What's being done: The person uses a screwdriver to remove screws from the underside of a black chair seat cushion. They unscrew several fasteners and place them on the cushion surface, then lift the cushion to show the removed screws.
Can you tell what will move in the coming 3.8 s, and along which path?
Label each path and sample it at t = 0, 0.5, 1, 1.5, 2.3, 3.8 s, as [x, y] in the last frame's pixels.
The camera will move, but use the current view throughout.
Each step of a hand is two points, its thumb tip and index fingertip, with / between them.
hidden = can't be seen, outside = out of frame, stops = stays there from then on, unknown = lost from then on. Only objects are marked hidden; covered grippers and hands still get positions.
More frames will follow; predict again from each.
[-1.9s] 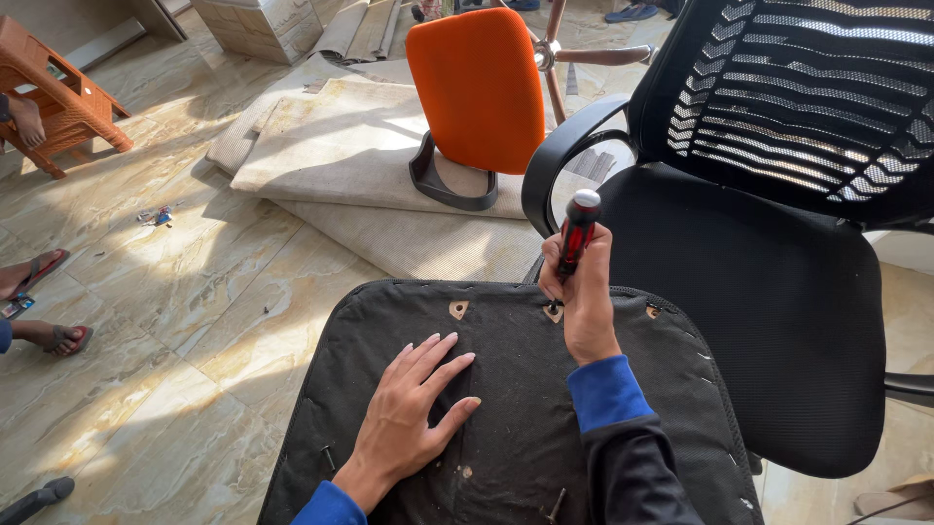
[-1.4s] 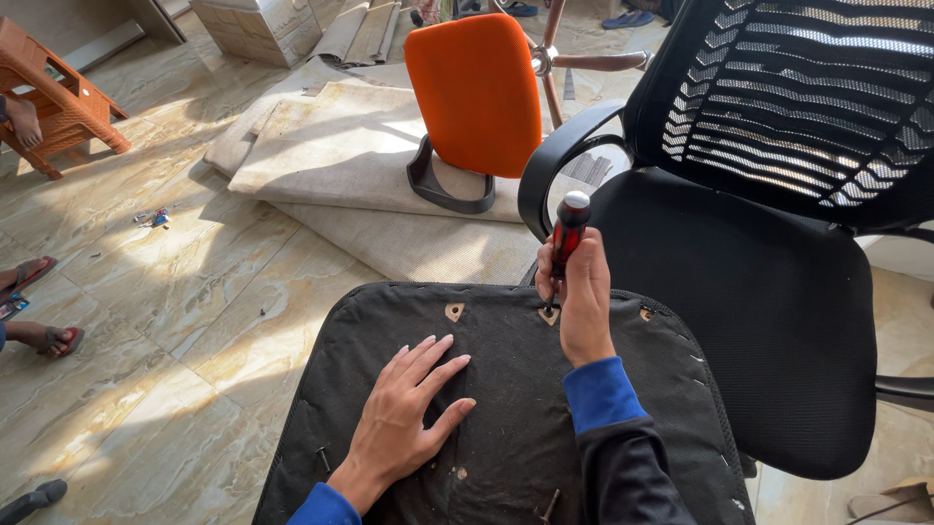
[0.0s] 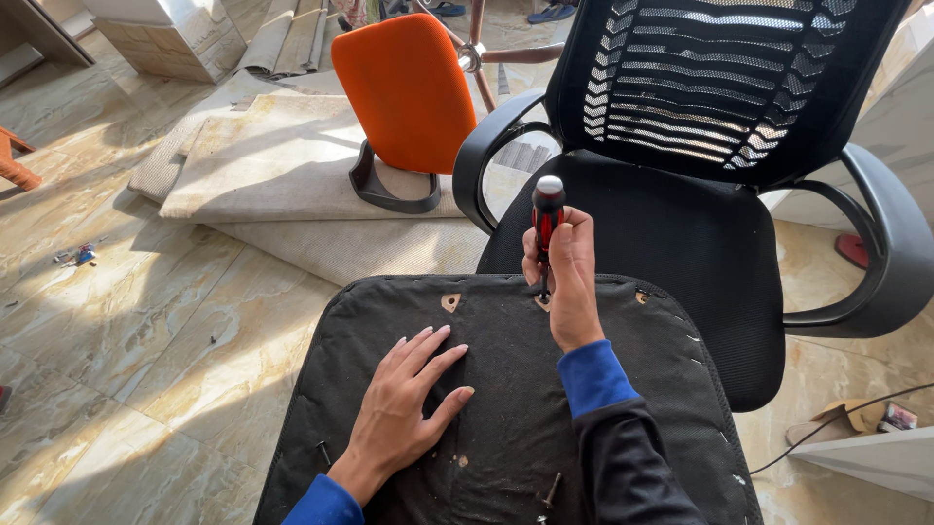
red and black screwdriver: [546, 229] [545, 239] [555, 228] [562, 212] [548, 234] [540, 232]
right hand: [571, 229]/[547, 222] [578, 225]/[525, 242] [589, 224]/[537, 227] [577, 226]/[549, 218] [581, 232]/[526, 236] [571, 229]/[521, 234]

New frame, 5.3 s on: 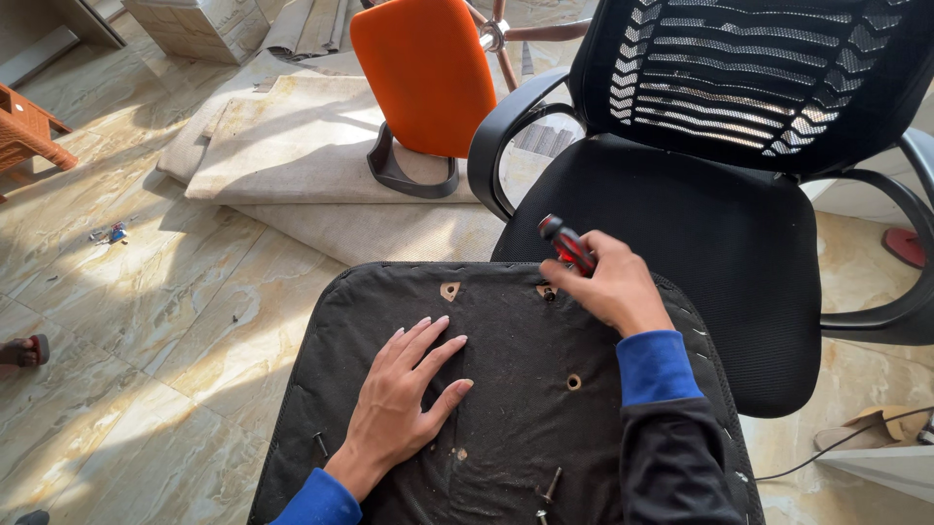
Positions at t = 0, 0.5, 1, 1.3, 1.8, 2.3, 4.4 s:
red and black screwdriver: [574, 252] [554, 265] [563, 288] [577, 327] [604, 339] [598, 348] [644, 307]
small black screw: [550, 296] [551, 309] [552, 322] [558, 360] [582, 375] hidden [574, 379]
right hand: [542, 268]/[572, 264] [545, 288]/[562, 272] [538, 305]/[552, 308] [556, 350]/[563, 353] [581, 364]/[591, 365] [573, 365]/[605, 342] [641, 319]/[633, 268]

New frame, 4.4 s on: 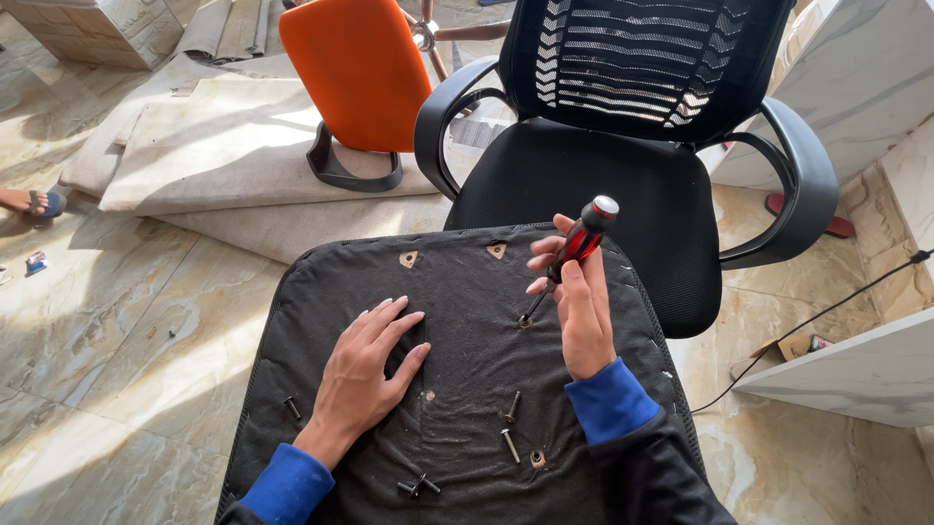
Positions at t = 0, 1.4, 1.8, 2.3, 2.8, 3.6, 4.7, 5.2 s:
red and black screwdriver: [575, 251] [575, 249] [572, 255] [572, 255] [572, 250] [549, 248] [536, 241] [524, 237]
right hand: [574, 259]/[564, 221] [577, 257]/[554, 231] [546, 255]/[551, 236] [551, 259]/[547, 241] [559, 261]/[549, 243] [539, 262]/[540, 243] [531, 259]/[529, 239] [525, 259]/[520, 240]

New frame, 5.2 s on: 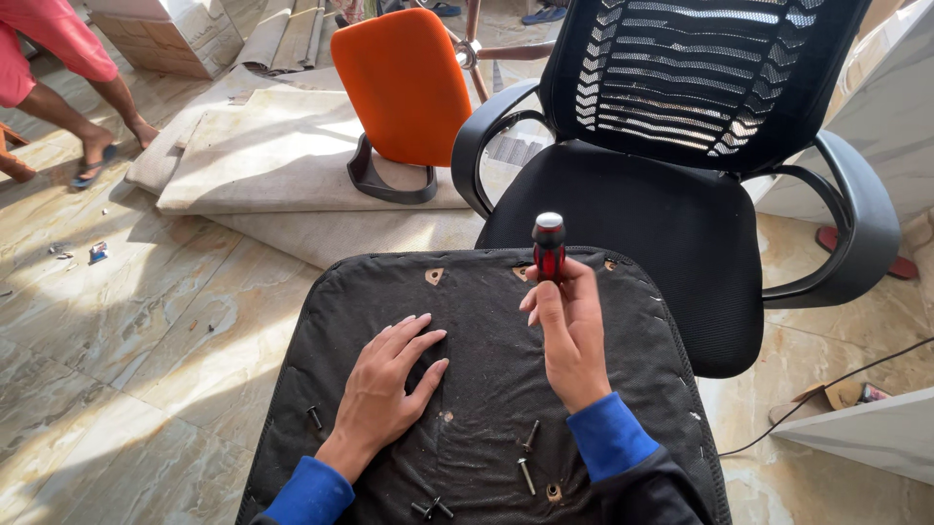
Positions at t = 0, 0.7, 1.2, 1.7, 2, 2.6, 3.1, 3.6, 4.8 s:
red and black screwdriver: [549, 262] [600, 275] [606, 277] [579, 263] [569, 274] [584, 261] [602, 273] [604, 286] [578, 297]
left hand: [442, 366]/[439, 332] [444, 364]/[443, 331] [445, 364]/[441, 331] [444, 364]/[442, 330] [442, 365]/[440, 331] [443, 362]/[441, 328] [441, 363]/[438, 330] [442, 365]/[425, 323] [439, 365]/[418, 321]
right hand: [548, 285]/[545, 264] [584, 278]/[572, 261] [588, 276]/[583, 263] [567, 281]/[563, 258] [591, 275]/[560, 262] [588, 277]/[565, 261] [611, 284]/[575, 255] [582, 293]/[573, 280] [545, 295]/[554, 285]

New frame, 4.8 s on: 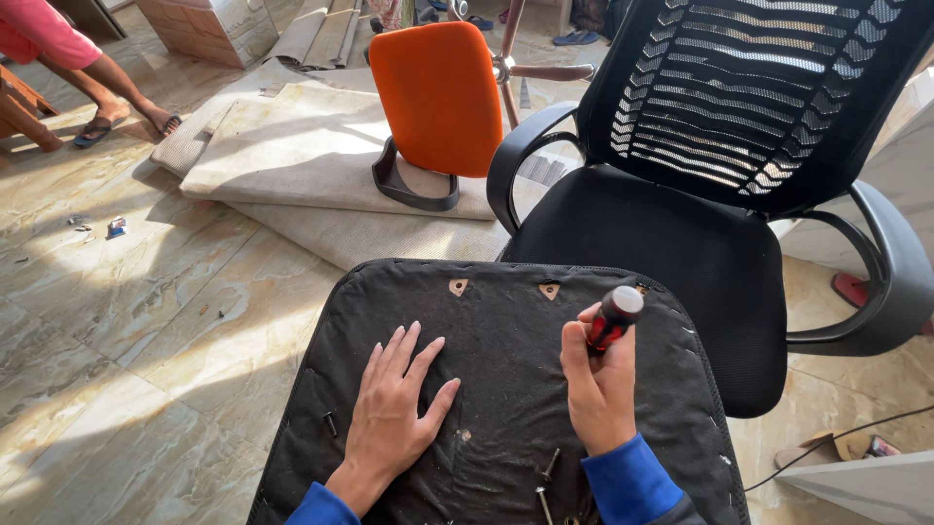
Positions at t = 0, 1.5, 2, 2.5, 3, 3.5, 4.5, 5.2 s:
red and black screwdriver: [604, 330] [616, 328] [620, 315] [621, 324] [627, 334] [608, 321] [603, 293] [618, 310]
right hand: [572, 324]/[580, 314] [588, 326]/[602, 314] [621, 321]/[605, 305] [624, 331]/[602, 301] [590, 321]/[598, 313] [590, 324]/[586, 313] [612, 314]/[588, 291] [597, 315]/[601, 308]

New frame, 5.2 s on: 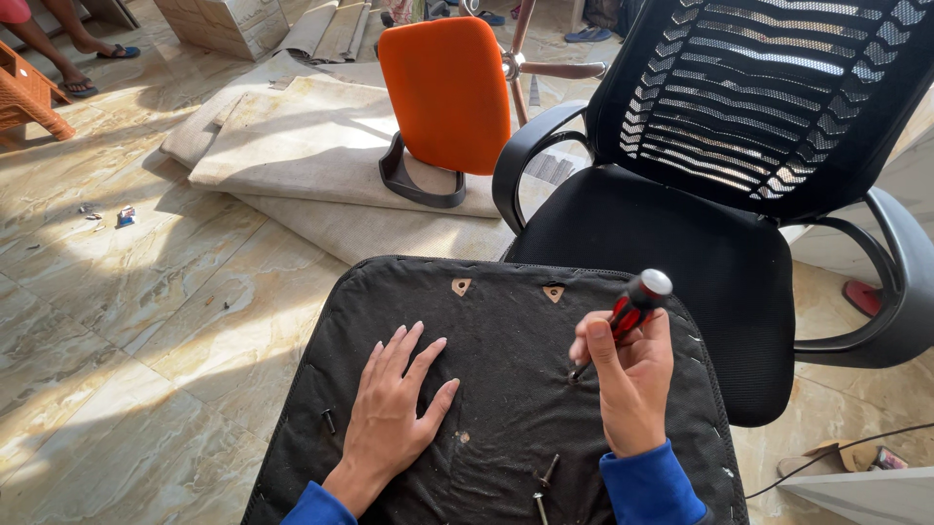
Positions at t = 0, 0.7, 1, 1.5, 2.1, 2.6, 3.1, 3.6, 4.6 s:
red and black screwdriver: [625, 316] [641, 313] [647, 321] [643, 339] [631, 312] [614, 307] [610, 324] [606, 324] [638, 330]
right hand: [603, 321]/[607, 314] [638, 326]/[617, 299] [623, 317]/[627, 309] [612, 329]/[619, 315] [647, 334]/[608, 303] [606, 325]/[605, 306] [593, 329]/[599, 316] [585, 324]/[594, 311] [599, 323]/[615, 309]

